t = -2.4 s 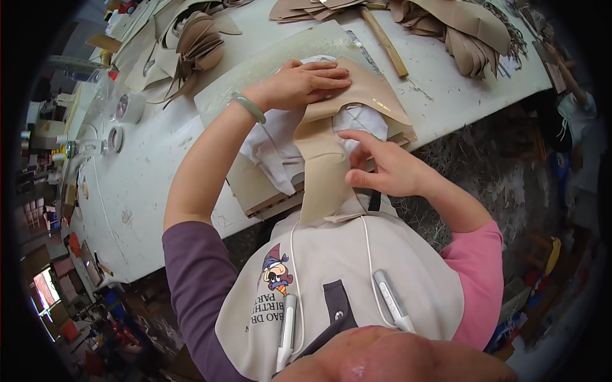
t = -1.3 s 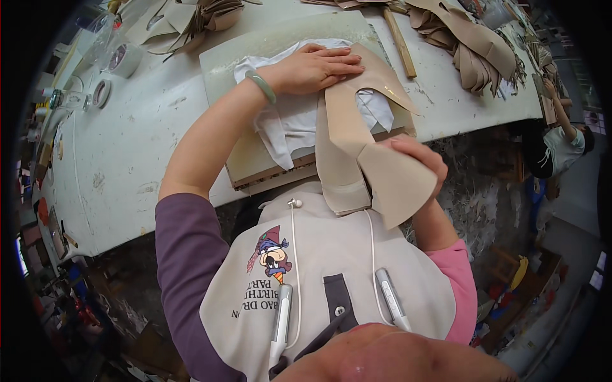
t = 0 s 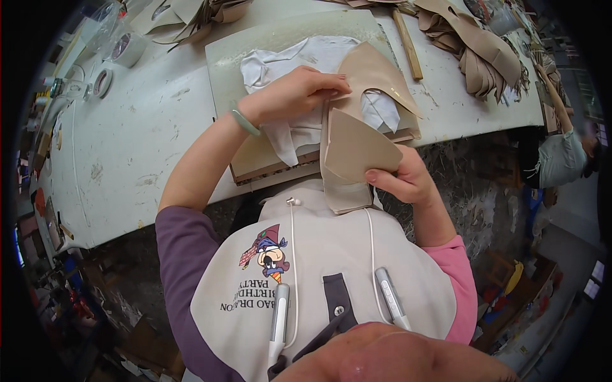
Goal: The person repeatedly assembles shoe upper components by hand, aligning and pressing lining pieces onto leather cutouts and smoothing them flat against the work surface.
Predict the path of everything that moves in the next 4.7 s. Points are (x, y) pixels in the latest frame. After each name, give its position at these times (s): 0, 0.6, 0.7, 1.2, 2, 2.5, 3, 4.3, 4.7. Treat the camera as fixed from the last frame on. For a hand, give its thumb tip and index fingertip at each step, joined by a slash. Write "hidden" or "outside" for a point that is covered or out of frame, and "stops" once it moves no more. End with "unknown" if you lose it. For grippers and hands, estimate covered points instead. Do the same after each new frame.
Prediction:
lined beige shoe upper: (352, 129) (347, 132) (347, 132) (355, 133) (282, 119) (284, 124) (288, 125) (352, 110) (358, 109)
left hand: (332, 97)/(349, 92) (318, 98)/(344, 101) (316, 99)/(344, 100) (350, 82)/(332, 61) (241, 156)/(240, 172) (259, 155)/(259, 137) (282, 158)/(273, 137) (323, 127)/(329, 93) (319, 131)/(341, 114)
right hand: (369, 176)/(366, 170) (364, 179)/(357, 171) (362, 176)/(354, 167) (375, 183)/(376, 166) (334, 73)/(331, 81) (323, 106)/(305, 100) (308, 114)/(312, 102) (370, 102)/(380, 96) (370, 107)/(379, 99)

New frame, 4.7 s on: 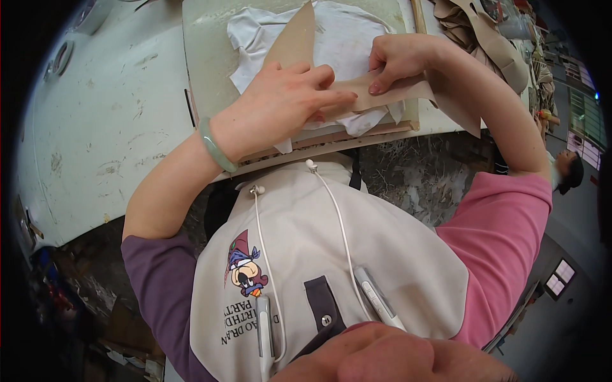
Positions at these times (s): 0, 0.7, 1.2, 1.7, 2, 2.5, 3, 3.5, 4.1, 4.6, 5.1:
lined beige shoe upper: (363, 94) (371, 87) (365, 72) (379, 61) (378, 58) (381, 20) outside hidden hidden hidden hidden
left hand: (318, 114)/(347, 98) (345, 153)/(366, 106) (384, 137)/(392, 89) (395, 104)/(397, 81) (382, 89)/(396, 75) (337, 70)/(348, 20) (328, 38)/outside (160, 108)/outside (212, 31)/outside unknown
right hand: (376, 92)/(384, 84) (407, 71)/(413, 57) (400, 62)/(408, 43) (435, 42)/(441, 31) (455, 34)/(456, 45) (421, 70)/(392, 34) (410, 87)/(439, 39) (389, 113)/(375, 27) (395, 60)/outside (471, 57)/outside outside

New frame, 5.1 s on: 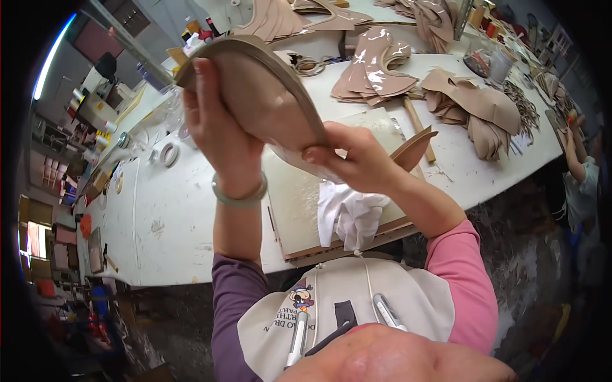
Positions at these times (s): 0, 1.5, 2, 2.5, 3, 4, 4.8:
white cloth: (350, 212) (371, 167) (332, 153) (306, 90) (336, 166) (343, 179) (350, 182)
lined beige shoe upper: (273, 110) hidden (365, 76) stops
glossy beige leather shoe upper: hidden hidden hidden hidden hidden (233, 104) (226, 65)
tan lining piece: hidden hidden hidden hidden (463, 99) (463, 99) (481, 98)
left hand: (194, 65)/(212, 55) (353, 131)/(348, 102) (265, 89)/(267, 77) (230, 105)/(239, 95) (274, 223)/(276, 216) (240, 107)/(236, 107) (219, 77)/(217, 62)
right hand: (306, 156)/(307, 147) (344, 117)/(350, 111) (382, 161)/(380, 155) (389, 79)/(382, 68) (413, 171)/(402, 165) (334, 226)/(313, 199) (447, 78)/(444, 68)

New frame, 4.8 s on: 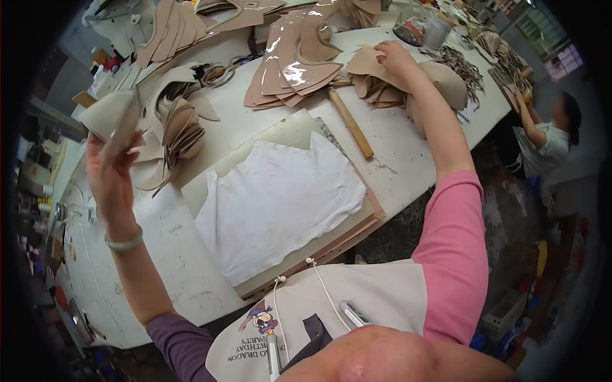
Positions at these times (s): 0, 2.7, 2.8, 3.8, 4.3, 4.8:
glossy beige leather shoe upper: (117, 119) (269, 234) (268, 237) (269, 233) (235, 222) (278, 252)
tan lining piece: (421, 76) (299, 225) (309, 233) (295, 242) (257, 250) (269, 239)
left hand: (113, 139)/(108, 118) (241, 214)/(228, 199) (244, 213)/(234, 198) (252, 224)/(220, 192) (267, 229)/(277, 216) (256, 229)/(236, 208)
right hand: (378, 57)/(374, 47) (283, 168)/(286, 165) (294, 168)/(294, 165) (285, 213)/(285, 208) (252, 179)/(257, 174) (251, 177)/(259, 173)

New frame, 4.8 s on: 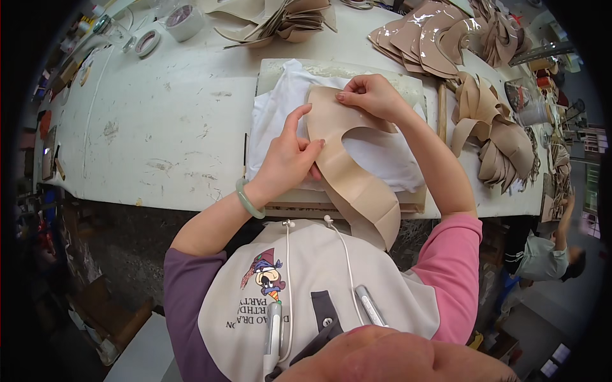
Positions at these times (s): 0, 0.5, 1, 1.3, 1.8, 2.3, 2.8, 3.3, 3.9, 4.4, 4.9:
glossy beige leather shoe upper: (325, 181) (323, 182) (327, 183) (328, 186) (332, 192) (337, 195) (344, 195) (363, 201) (363, 178) (336, 184) (342, 117)
tan lining piece: (339, 162) (336, 163) (336, 166) (338, 169) (339, 173) (345, 180) (352, 182) (381, 171) (353, 125) (351, 105) hidden
left hand: (322, 145)/(310, 113) (320, 147)/(320, 122) (327, 124)/(334, 111) (323, 129)/(331, 113) (323, 144)/(334, 114) (325, 150)/(335, 114) (331, 211)/(352, 198) (336, 189)/(359, 185) (300, 183)/(322, 178) (286, 185)/(305, 185) (302, 179)/(313, 156)
right hand: (339, 97)/(347, 99) (336, 99)/(347, 101) (338, 101)/(349, 85) (364, 118)/(379, 101) (366, 183)/(373, 168) (366, 200)/(367, 205) (369, 198)/(373, 199) (429, 194)/(410, 158) (397, 131)/(369, 132) (391, 128)/(353, 136) (361, 187)/(358, 130)

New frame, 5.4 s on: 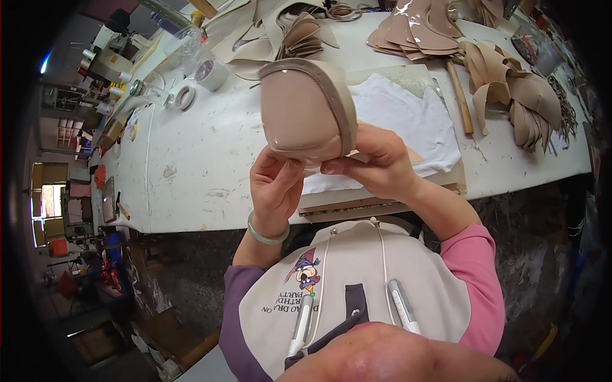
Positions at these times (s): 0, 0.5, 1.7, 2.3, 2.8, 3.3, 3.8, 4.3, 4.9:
glossy beige leather shoe upper: (306, 113) (289, 111) (320, 32) outside (435, 17) (421, 20) stops
leather shoe upper with cream backing: hidden hidden hidden hidden (252, 45) (259, 44) outside (343, 127) (372, 167)
tan lining piece: hidden hidden (520, 83) (520, 83) (520, 83) (490, 70) (495, 78) (510, 100) (533, 113)
left hand: (288, 166)/(289, 140) (280, 168)/(285, 137) (276, 19)/(300, 16) outside (242, 50)/(243, 52) (288, 52)/(277, 60) (264, 1)/outside (354, 166)/(336, 134) (369, 163)/(376, 170)
right hand: (328, 170)/(322, 151) (338, 166)/(324, 141) outside outside (428, 7)/(434, 11) (489, 55)/(502, 49) (499, 71)/(504, 60) (498, 93)/(499, 87) (532, 68)/(526, 87)

